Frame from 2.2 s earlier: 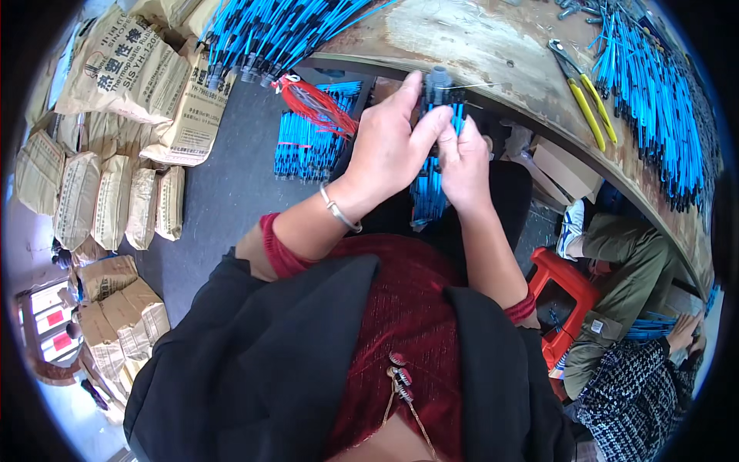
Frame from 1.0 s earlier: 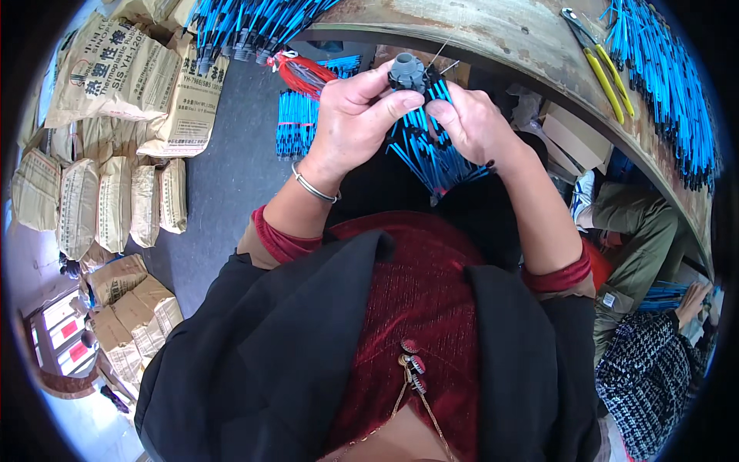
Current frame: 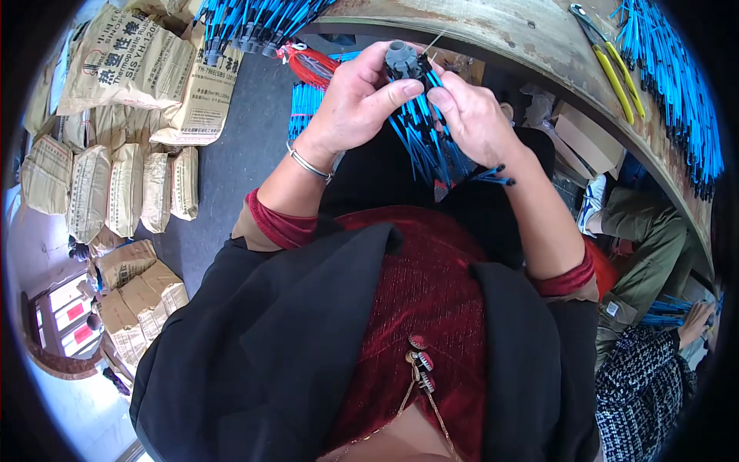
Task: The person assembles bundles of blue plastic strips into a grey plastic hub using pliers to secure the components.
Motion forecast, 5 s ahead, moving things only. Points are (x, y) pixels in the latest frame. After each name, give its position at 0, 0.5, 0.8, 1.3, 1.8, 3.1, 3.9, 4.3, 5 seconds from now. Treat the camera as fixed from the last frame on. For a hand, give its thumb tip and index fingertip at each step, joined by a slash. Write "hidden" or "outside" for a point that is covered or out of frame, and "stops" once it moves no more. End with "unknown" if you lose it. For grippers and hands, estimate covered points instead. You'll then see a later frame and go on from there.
grey plastic hub with bundle of blue strips: (416, 111) (401, 106) (405, 108) (404, 121) (390, 115) (389, 120) (404, 129) (405, 133) (407, 140)
left hand: (421, 86)/(423, 56) (415, 71)/(408, 49) (414, 80)/(411, 55) (405, 129)/(411, 87) (398, 114)/(401, 77) (407, 91)/(405, 82) (421, 120)/(428, 89) (421, 130)/(433, 89) (426, 142)/(445, 95)
right hand: (431, 91)/(429, 81) (412, 87)/(418, 82) (422, 103)/(428, 90) (424, 120)/(427, 107) (416, 125)/(428, 105) (416, 126)/(419, 117) (429, 117)/(423, 99) (432, 123)/(423, 113) (433, 132)/(419, 116)

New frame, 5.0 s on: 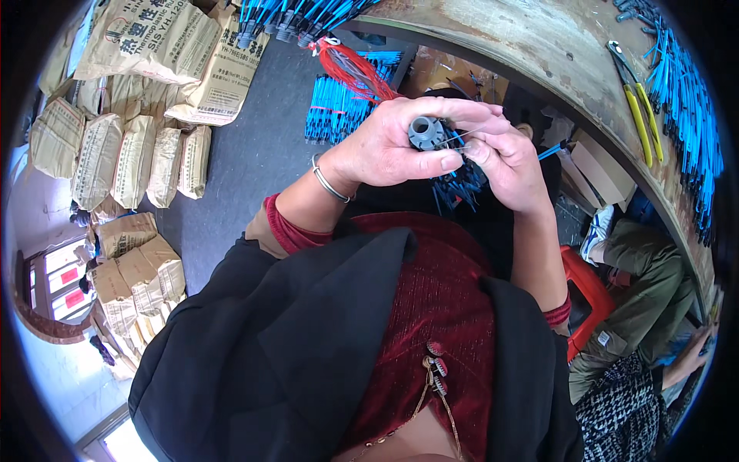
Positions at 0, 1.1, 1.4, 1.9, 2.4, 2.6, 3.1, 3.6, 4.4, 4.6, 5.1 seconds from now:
grey plastic hub with bundle of blue strips: (440, 152) (445, 136) (455, 141) (465, 142) (465, 148) (460, 146) (460, 131) (457, 130) (476, 120) (476, 120) (485, 132)
yellow-handled pliers: (636, 95) (664, 110) (564, 149) (553, 136) (545, 152) (532, 159) (643, 105) (642, 104) (633, 95) (669, 137) (563, 155)
left hand: (460, 159)/(485, 115) (468, 146)/(501, 96) (479, 157)/(510, 82) (489, 168)/(520, 106) (485, 173)/(524, 135) (481, 172)/(522, 133) (486, 143)/(490, 102) (483, 133)/(478, 109) (513, 131)/(515, 118) (513, 146)/(514, 118) (526, 182)/(515, 128)
right hand: (465, 147)/(454, 129) (661, 108)/(665, 94) (563, 181)/(579, 119) (608, 163)/(567, 106) (569, 172)/(566, 125) (541, 163)/(556, 127) (652, 130)/(658, 101) (481, 153)/(486, 138) (631, 105)/(644, 85) (672, 130)/(671, 108) (576, 175)/(576, 141)

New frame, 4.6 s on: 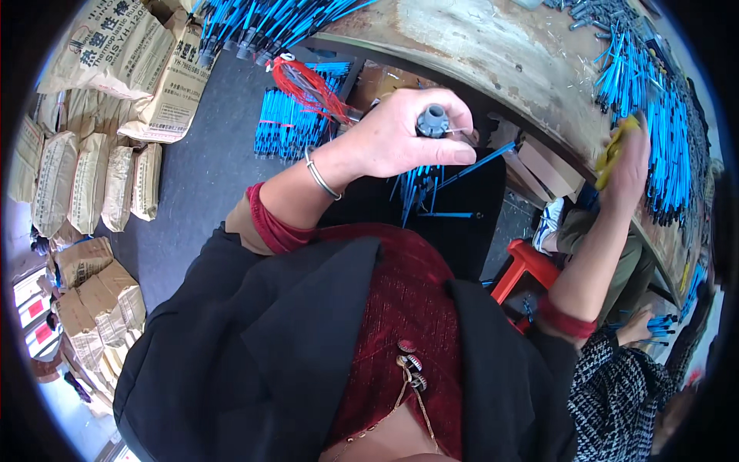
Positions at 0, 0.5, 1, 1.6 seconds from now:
grey plastic hub with bundle of blue strips: (430, 136) (437, 146) (449, 148) (450, 166)
yellow-handled pliers: (618, 139) (513, 167) (514, 181) (496, 220)
left hand: (464, 158)/(466, 132) (478, 191)/(466, 141) (482, 203)/(487, 153) (470, 206)/(488, 166)
right hand: (622, 130)/(622, 109) (525, 179)/(525, 150) (539, 208)/(538, 170) (506, 273)/(505, 227)

